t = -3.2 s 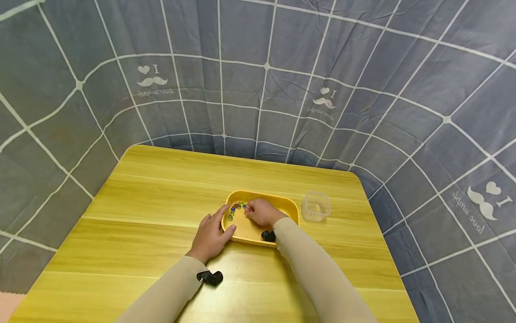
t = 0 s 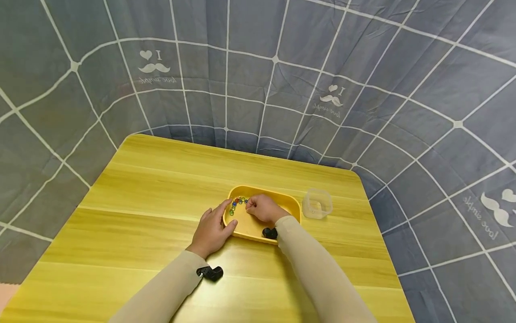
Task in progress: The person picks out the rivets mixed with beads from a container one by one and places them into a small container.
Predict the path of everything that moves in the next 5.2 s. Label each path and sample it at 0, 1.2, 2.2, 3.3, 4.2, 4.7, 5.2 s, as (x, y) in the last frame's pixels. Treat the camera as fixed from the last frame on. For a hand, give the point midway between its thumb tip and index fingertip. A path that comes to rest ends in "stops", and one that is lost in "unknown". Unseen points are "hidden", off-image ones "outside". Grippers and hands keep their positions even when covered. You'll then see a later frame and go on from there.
small metal rivet: (247, 206) (254, 205) (318, 180) hidden hidden hidden hidden
right hand: (244, 211) (252, 209) (316, 183) (320, 186) (257, 196) (243, 199) (239, 202)

